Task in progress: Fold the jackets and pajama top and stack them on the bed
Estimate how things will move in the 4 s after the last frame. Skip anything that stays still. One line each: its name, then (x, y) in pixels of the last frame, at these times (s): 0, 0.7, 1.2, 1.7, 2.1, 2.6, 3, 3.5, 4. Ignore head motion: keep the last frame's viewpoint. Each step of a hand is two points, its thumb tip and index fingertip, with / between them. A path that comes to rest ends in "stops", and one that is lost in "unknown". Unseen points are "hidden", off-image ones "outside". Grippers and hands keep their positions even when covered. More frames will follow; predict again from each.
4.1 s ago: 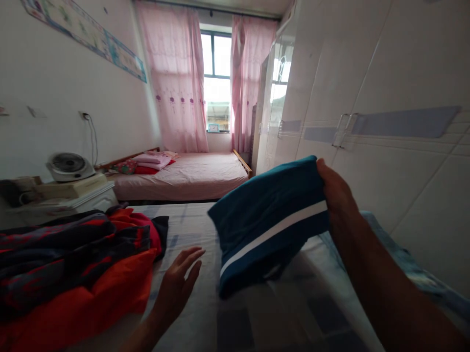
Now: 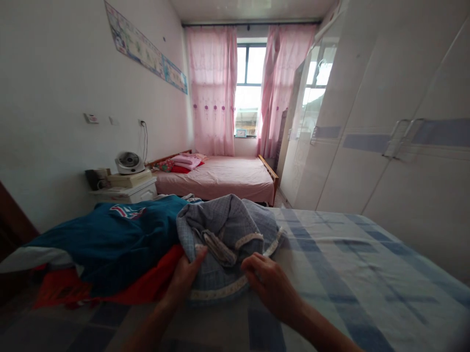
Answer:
light blue buttoned jacket with white trim: (228, 242) (224, 248) (274, 222) (267, 246) (255, 263) (268, 255) (275, 283) (272, 274) (271, 249)
left hand: (204, 249)/(202, 251) (200, 247)/(186, 228) (204, 236)/(202, 215) (200, 256)/(201, 244) (203, 281)/(206, 283) (227, 246)/(225, 228) (193, 289)/(193, 270) (234, 223)/(229, 228) (232, 195)/(232, 194)
right hand: (249, 269)/(244, 273) (274, 250)/(265, 239) unknown

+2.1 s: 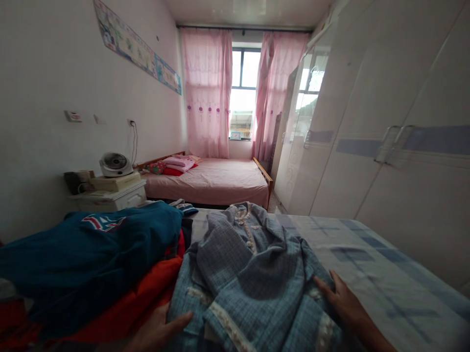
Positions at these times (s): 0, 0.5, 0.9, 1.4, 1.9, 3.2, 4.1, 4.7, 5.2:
light blue buttoned jacket with white trim: (250, 279) (264, 273) (272, 305) (268, 290) (268, 261) (270, 282) (271, 294) (269, 297) (290, 291)
left hand: (189, 306)/(193, 307) (217, 267)/(216, 243) (176, 319)/(178, 293) (226, 233)/(221, 238) (224, 203)/(225, 201) (156, 214)/(161, 208) (168, 335)/(176, 316) (173, 320)/(175, 309) (174, 298)/(187, 278)
right hand: (317, 275)/(326, 267) (320, 247)/(316, 242) unknown

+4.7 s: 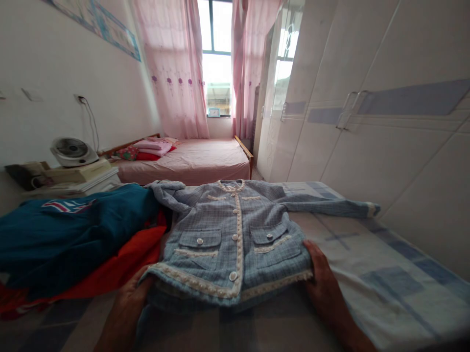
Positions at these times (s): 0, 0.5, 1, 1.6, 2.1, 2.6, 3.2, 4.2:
light blue buttoned jacket with white trim: (235, 238) (238, 220) (237, 231) (237, 231) (237, 231) (233, 212) (230, 212) (238, 232)
left hand: (157, 268)/(160, 263) (148, 245)/(160, 231) (147, 315)/(158, 287) (196, 235)/(196, 225) (181, 211)/(179, 198) (174, 186)/(169, 183) (193, 234)/(205, 226) (180, 220)/(179, 210)
right hand: (302, 271)/(307, 244) (348, 212)/(338, 194) (349, 281)/(337, 257) (239, 229)/(238, 218) (241, 230)/(239, 221) (241, 230)/(239, 221) (244, 224)/(239, 221) (251, 231)/(250, 233)

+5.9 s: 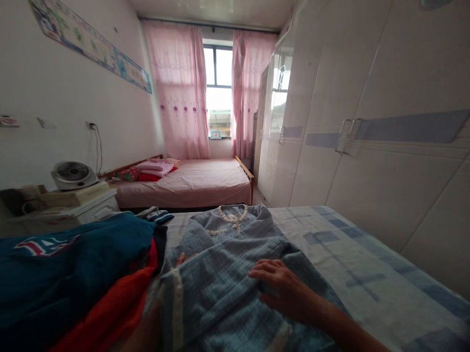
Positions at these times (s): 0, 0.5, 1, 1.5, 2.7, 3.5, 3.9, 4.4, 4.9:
light blue buttoned jacket with white trim: (246, 279) (243, 280) (245, 281) (245, 280) (231, 253) (236, 297) (246, 309) (244, 325) (242, 325)
right hand: (265, 294)/(248, 276) (282, 252)/(273, 243) (299, 244)/(288, 237) (279, 235)/(270, 225) (236, 207)/(239, 205) (310, 344)/(297, 333) (320, 328)/(305, 318) (340, 349)/(319, 328) (276, 271)/(276, 254)

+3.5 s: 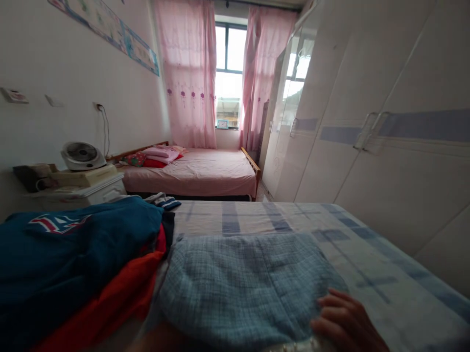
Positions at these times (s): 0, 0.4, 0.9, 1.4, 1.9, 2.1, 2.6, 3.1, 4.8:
light blue buttoned jacket with white trim: (246, 288) (255, 301) (253, 316) (250, 315) (250, 315) (256, 311) (267, 312) (313, 306) (311, 283)
right hand: (325, 344)/(313, 333) (333, 327)/(318, 316) (357, 351)/(334, 328) (286, 266)/(286, 249) (270, 256)/(269, 236) (244, 269)/(246, 246) (250, 297)/(248, 267) outside/(363, 328) (350, 293)/(333, 276)

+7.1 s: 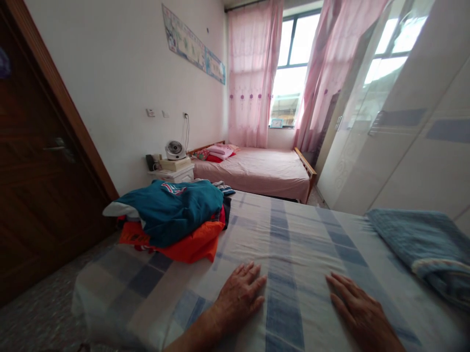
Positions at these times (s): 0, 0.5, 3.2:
teal jacket with white stripes: (173, 207) (173, 207) (286, 255)
left hand: (265, 301)/(268, 279) (212, 235)/(211, 220) (250, 199)/(248, 199)

